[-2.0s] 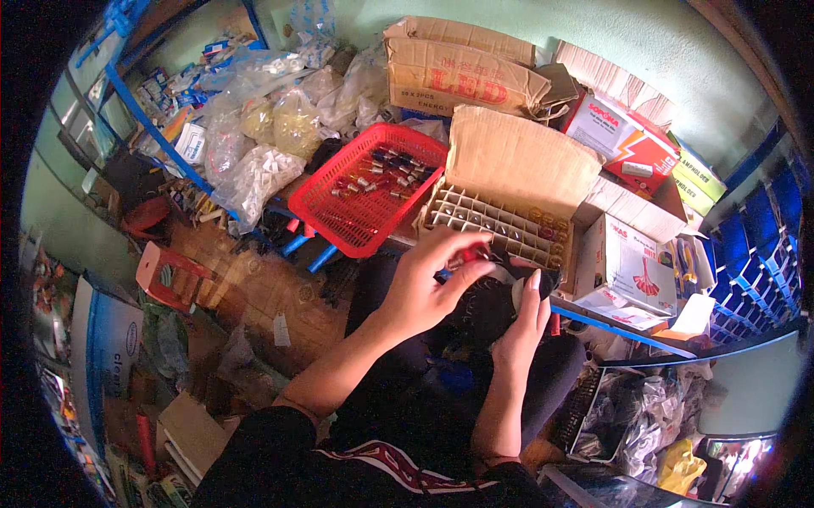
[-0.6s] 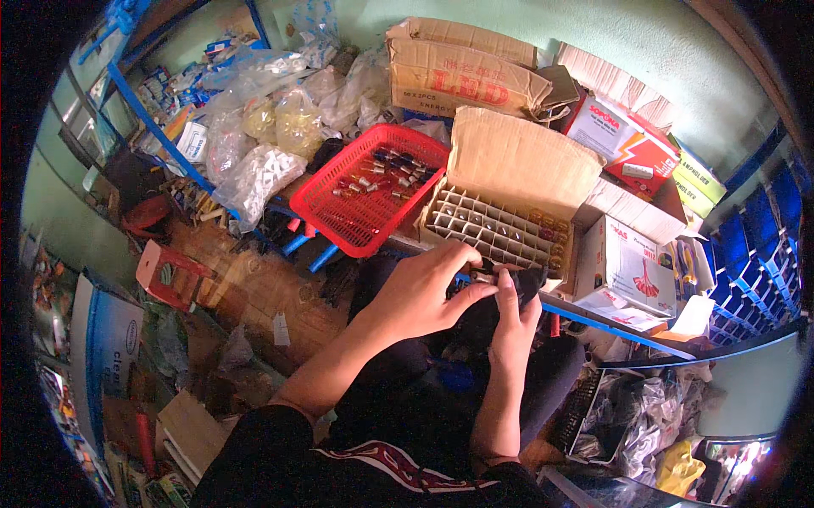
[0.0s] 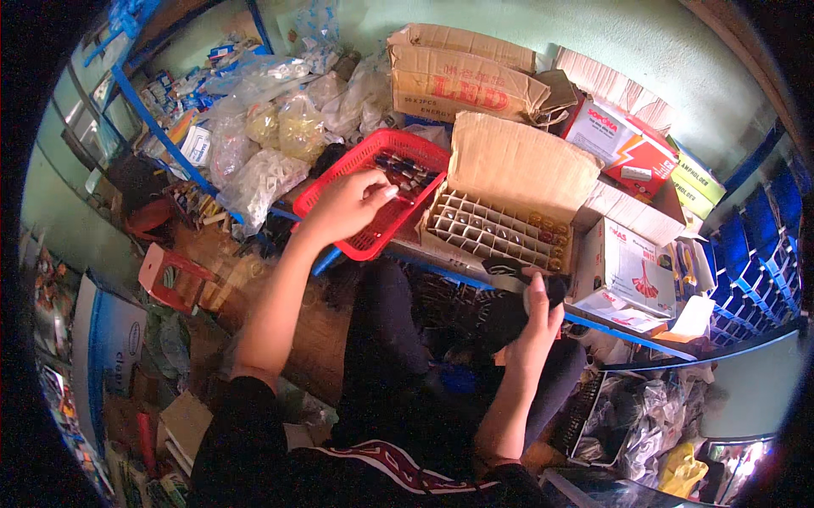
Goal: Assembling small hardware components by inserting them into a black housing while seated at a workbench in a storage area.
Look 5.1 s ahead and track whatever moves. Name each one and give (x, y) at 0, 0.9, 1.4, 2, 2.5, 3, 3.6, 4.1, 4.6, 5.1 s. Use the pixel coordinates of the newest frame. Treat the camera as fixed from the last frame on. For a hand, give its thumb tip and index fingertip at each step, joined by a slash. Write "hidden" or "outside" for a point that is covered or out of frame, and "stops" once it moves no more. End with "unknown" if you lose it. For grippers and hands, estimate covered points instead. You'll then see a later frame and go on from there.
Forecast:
black cloth: (515, 302) (537, 307) (538, 309) (532, 306) (513, 302) (511, 306) (509, 303) (514, 303) (510, 302) (510, 294)
small amber bulb: hidden hidden hidden (514, 207) (509, 257) (503, 271) (505, 270) (503, 271) (496, 268) (492, 264)
left hand: (391, 192)/(384, 196) (438, 180)/(438, 168) (525, 228)/(533, 216) (517, 212)/(516, 204) (507, 267)/(517, 252) (498, 281)/(511, 263) (495, 278)/(510, 260) (496, 282)/(508, 259) (497, 282)/(510, 257) (493, 280)/(502, 245)
right hand: (538, 281)/(529, 273) (573, 290)/(558, 277) (569, 288)/(557, 279) (560, 282)/(548, 273) (528, 281)/(523, 272) (524, 284)/(522, 276) (519, 285)/(519, 278) (521, 284)/(521, 276) (514, 284)/(505, 284) (520, 286)/(510, 264)

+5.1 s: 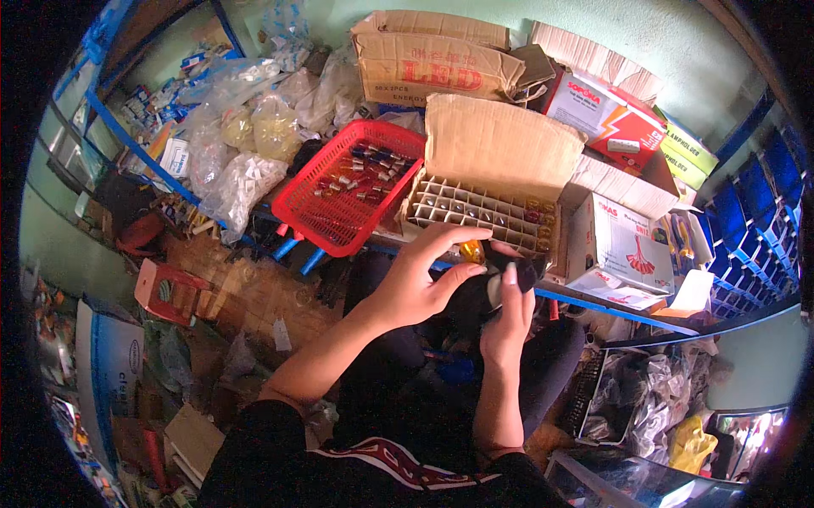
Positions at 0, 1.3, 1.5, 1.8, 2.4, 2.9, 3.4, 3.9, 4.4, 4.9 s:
black cloth: (496, 279) (494, 282) (500, 281) (495, 276) (488, 280) (480, 281) (513, 286) (519, 286) (497, 302) (516, 293)
small amber bulb: (473, 250) (456, 224) (473, 261) (468, 264) (466, 268) (448, 255) (353, 199) hidden hidden hidden
left hand: (476, 266)/(482, 229) (458, 240)/(451, 208) (469, 268)/(469, 249) (476, 273)/(468, 262) (464, 278)/(465, 256) (443, 254)/(433, 247) (353, 201)/(355, 195) (357, 197)/(354, 187) (523, 223)/(527, 205) (519, 204)/(521, 192)
right hand: (505, 270)/(494, 247) (498, 277)/(509, 243) (505, 272)/(514, 241) (488, 271)/(487, 248) (486, 266)/(479, 252) (486, 268)/(477, 256) (536, 263)/(527, 251) (542, 264)/(534, 253) (509, 288)/(505, 274) (537, 268)/(527, 257)

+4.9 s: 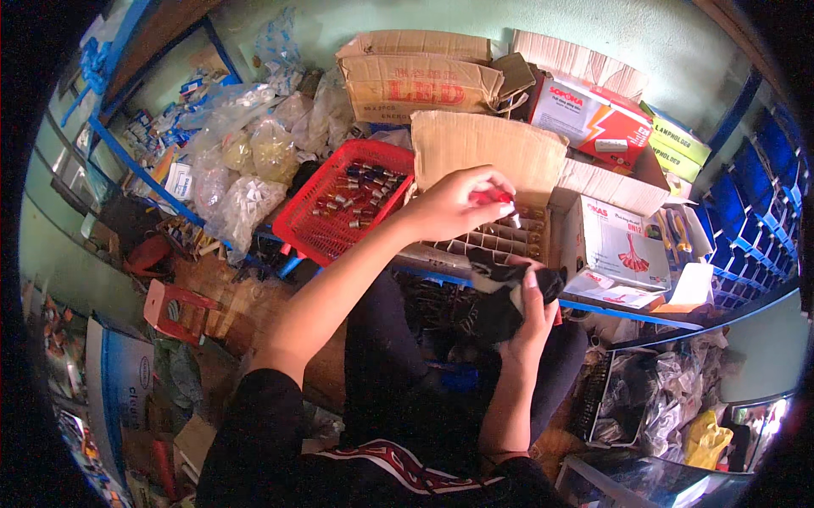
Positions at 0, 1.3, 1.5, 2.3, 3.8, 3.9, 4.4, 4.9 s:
black cloth: (506, 298) (480, 293) (480, 295) (480, 294) (484, 295) (505, 291) (537, 292) (505, 309)
small red bulb: (501, 203) (455, 267) (457, 269) (449, 255) (398, 230) (361, 210) (345, 233) hidden
left hand: (504, 211)/(506, 199) (461, 281)/(461, 263) (464, 283)/(466, 259) (446, 271)/(461, 226) (384, 224)/(375, 236) (348, 207)/(341, 211) (336, 233)/(338, 223) (398, 211)/(393, 200)
right hand: (525, 273)/(515, 262) (485, 276)/(481, 273) (487, 275)/(482, 271) (502, 272)/(498, 262) (496, 274)/(500, 268) (518, 271)/(523, 265) (562, 272)/(559, 265) (512, 287)/(513, 276)

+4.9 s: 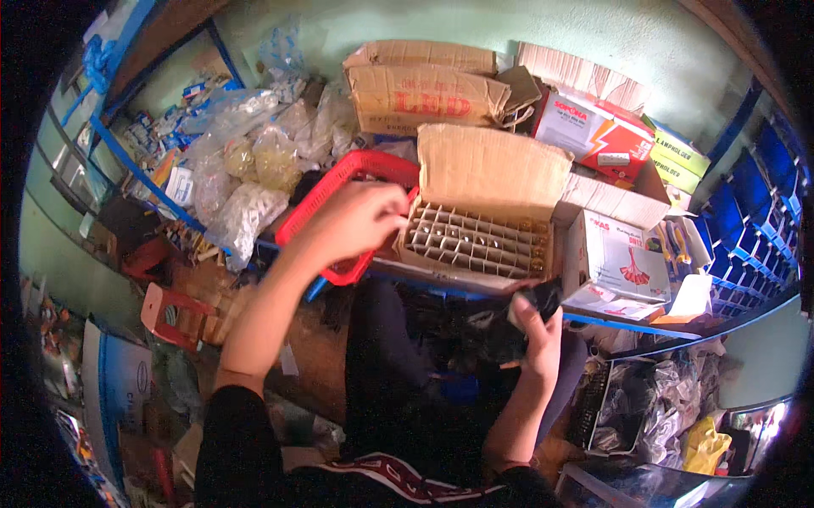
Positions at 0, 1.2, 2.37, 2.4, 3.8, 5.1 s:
black cloth: (509, 324) (413, 328) (412, 294) (410, 293) (443, 337) (414, 290)
small amber bulb: hidden (527, 227) (445, 286) (444, 285) (447, 292) (465, 304)
left hand: (404, 225)/(399, 214) (392, 324)/(400, 303) (365, 276)/(394, 259) (362, 270)/(395, 256) (437, 334)/(440, 264) (399, 274)/(392, 261)
right hand: (516, 303)/(517, 291) (526, 235)/(531, 219) (453, 293)/(456, 265) (448, 293)/(453, 267) (441, 308)/(448, 283) (459, 314)/(473, 305)

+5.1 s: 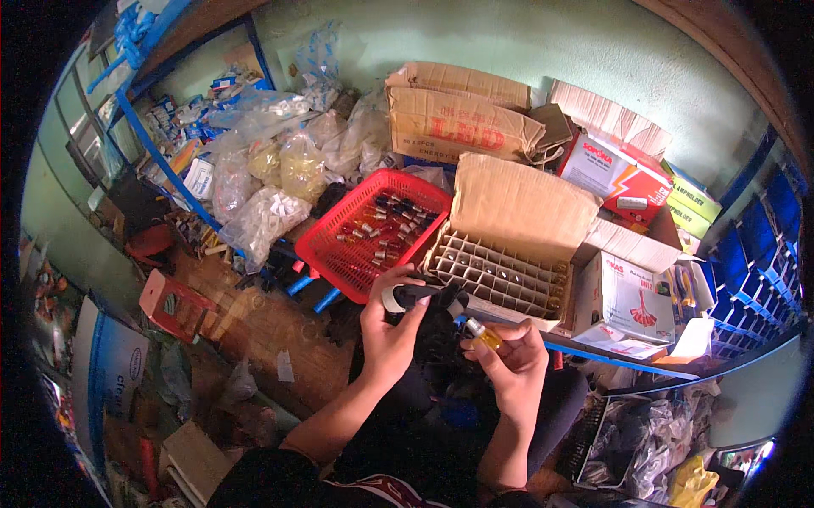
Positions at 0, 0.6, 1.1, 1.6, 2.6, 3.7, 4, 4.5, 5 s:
black cloth: (432, 315) (448, 325) (451, 337) (443, 338) (387, 340) (437, 334) (436, 331) (449, 280) (452, 288)
left hand: (419, 297)/(414, 284) (424, 311)/(446, 291) (453, 324)/(456, 305) (439, 322)/(446, 303) (386, 302)/(388, 312) (429, 299)/(437, 311) (417, 288)/(431, 298) (407, 260)/(439, 246) (440, 285)/(439, 266)
right hand: (475, 342)/(489, 334) (464, 345)/(464, 294) (470, 337)/(476, 309) (466, 329)/(467, 322) (362, 258)/(362, 253) (521, 276)/(516, 272) (525, 265)/(524, 262) (460, 284)/(464, 273) (473, 295)/(473, 272)

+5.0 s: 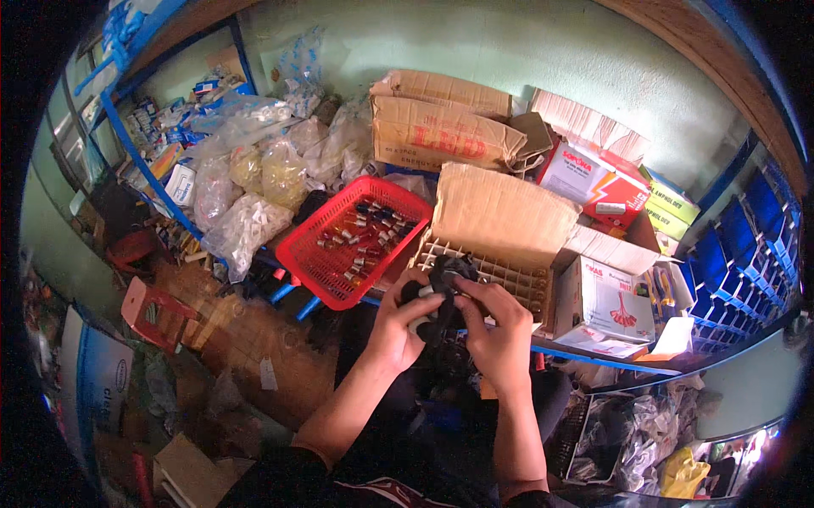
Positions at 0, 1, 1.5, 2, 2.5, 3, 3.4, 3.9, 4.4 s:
black cloth: (438, 298) (448, 326) (436, 317) (435, 303) (448, 314) (463, 321) (468, 319) (461, 335) (481, 334)
small clear bulb: hidden (468, 290) (465, 321) (456, 329) (452, 299) (453, 306) (457, 305) (416, 279) (379, 254)
left hand: (426, 296)/(425, 277) (452, 312)/(453, 294) (431, 293)/(436, 287) (441, 293)/(437, 284) (445, 301)/(445, 287) (447, 311)/(452, 291) (444, 310)/(455, 292) (450, 308)/(441, 317) (374, 262)/(375, 245)
right hand: (459, 305)/(458, 283) (471, 297)/(477, 310) (475, 323)/(477, 310) (458, 332)/(459, 318) (465, 311)/(472, 291) (456, 320)/(465, 295) (460, 316)/(469, 298) (458, 329)/(464, 313) (494, 324)/(501, 319)

